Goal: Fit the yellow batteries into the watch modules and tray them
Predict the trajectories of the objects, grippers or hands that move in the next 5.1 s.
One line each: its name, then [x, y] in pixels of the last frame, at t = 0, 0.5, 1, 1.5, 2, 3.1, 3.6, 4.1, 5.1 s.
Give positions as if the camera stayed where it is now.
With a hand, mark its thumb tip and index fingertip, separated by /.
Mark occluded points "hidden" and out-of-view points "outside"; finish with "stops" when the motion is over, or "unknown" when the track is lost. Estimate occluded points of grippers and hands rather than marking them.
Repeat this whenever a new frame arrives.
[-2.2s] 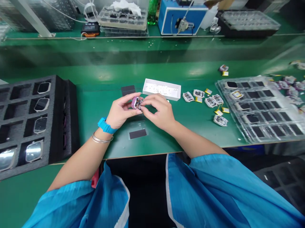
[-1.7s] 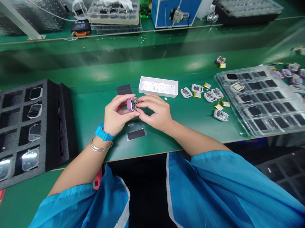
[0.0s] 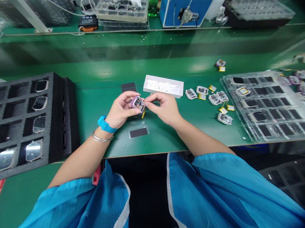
purple watch module with yellow battery: [139, 103] [137, 102] [132, 100] [142, 110] [134, 108] [139, 118] [138, 119] [138, 118] [135, 108]
left hand: [143, 113]/[138, 96] [143, 111]/[138, 95] [133, 104]/[134, 92] [145, 111]/[145, 105] [138, 110]/[141, 105] [142, 120]/[143, 113] [142, 121]/[141, 113] [144, 116]/[141, 111] [139, 106]/[140, 102]
right hand: [144, 103]/[145, 104] [143, 103]/[144, 103] [143, 105]/[143, 98] [144, 104]/[140, 99] [150, 112]/[150, 111] [147, 130]/[145, 128] [148, 126]/[145, 129] [153, 119]/[152, 124] [138, 110]/[142, 104]

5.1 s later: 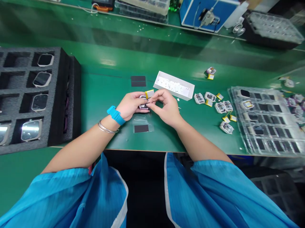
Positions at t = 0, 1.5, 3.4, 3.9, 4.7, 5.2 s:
purple watch module with yellow battery: [144, 103] [147, 104] [148, 100] [142, 93] [0, 103] hidden
purple watch module with yellow battery: [211, 72] [211, 72] [211, 72] [211, 72] [211, 72] [198, 68]
left hand: [149, 101]/[151, 97] [152, 98]/[155, 97] [157, 106]/[155, 95] [147, 90]/[148, 82] [14, 104]/[3, 100] [19, 98]/[10, 95]
right hand: [147, 105]/[153, 99] [152, 95]/[153, 97] [148, 105]/[145, 93] [147, 105]/[148, 92] [147, 103]/[144, 99] [171, 59]/[178, 60]

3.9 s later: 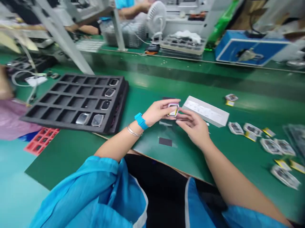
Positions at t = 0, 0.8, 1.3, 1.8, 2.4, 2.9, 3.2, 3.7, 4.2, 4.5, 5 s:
purple watch module with yellow battery: [173, 111] [88, 103] hidden hidden hidden hidden hidden [94, 103] stops
purple watch module with yellow battery: [232, 98] [232, 98] [229, 96] [227, 94] [189, 119] [182, 114] [179, 112] [175, 109] [175, 113] stops
left hand: [179, 110]/[180, 104] [92, 104]/[87, 101] [95, 101]/[91, 99] [99, 96]/[100, 92] [183, 117]/[188, 108] unknown
right hand: [175, 122]/[178, 112] [175, 121]/[173, 117] [204, 88]/[211, 89] [213, 93]/[219, 88] [180, 116]/[172, 103] unknown

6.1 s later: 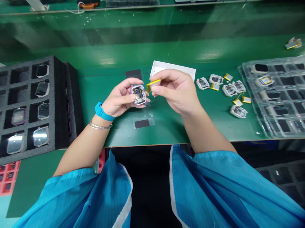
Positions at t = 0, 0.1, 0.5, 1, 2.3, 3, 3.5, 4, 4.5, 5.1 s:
purple watch module with yellow battery: [139, 95] [142, 98] [140, 98] [121, 84] [132, 95] [138, 97] [139, 99] [139, 100] [138, 99] [142, 100]
clear film sheet with black adhesive pads: [140, 113] [140, 113] [140, 113] [135, 102] [125, 80] stops
left hand: [142, 93]/[138, 83] [144, 97]/[142, 87] [146, 96]/[144, 90] [124, 81]/[121, 77] [134, 91]/[133, 87] [142, 94]/[139, 90] [144, 96]/[141, 92] [145, 97]/[141, 93] [144, 97]/[141, 92] [148, 103]/[145, 95]
right hand: [149, 86]/[148, 79] [145, 89]/[144, 82] [146, 87]/[140, 80] [129, 98]/[124, 90] [142, 101]/[142, 103] [145, 96]/[150, 95] [140, 100]/[145, 91] [140, 101]/[146, 93] [142, 99]/[146, 86] [144, 92]/[148, 93]

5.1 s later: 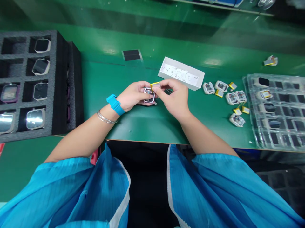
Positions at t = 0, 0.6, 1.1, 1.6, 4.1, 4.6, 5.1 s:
purple watch module with yellow battery: [149, 95] [149, 93] [150, 89] [150, 91] outside hidden hidden
watch module with yellow battery and film tab: [271, 61] [271, 61] [271, 61] [271, 61] hidden hidden [195, 78]
left hand: [155, 99]/[153, 91] [149, 88]/[155, 85] [157, 86]/[156, 82] [157, 89]/[157, 84] outside outside [7, 101]/[22, 92]
right hand: [152, 87]/[156, 89] [149, 92]/[145, 91] [150, 94]/[150, 81] [147, 96]/[147, 81] unknown

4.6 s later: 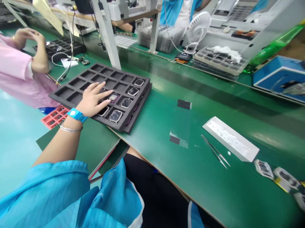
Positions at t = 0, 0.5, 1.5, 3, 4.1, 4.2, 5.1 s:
watch module with yellow battery and film tab: hidden [258, 151] [240, 144] [238, 145] [237, 145] [237, 145] [234, 145]
left hand: [111, 99]/[113, 91] [112, 99]/[116, 96] [108, 98]/[113, 96] [106, 97]/[110, 92] [107, 97]/[111, 96] [105, 95]/[108, 94] [107, 92]/[105, 86]

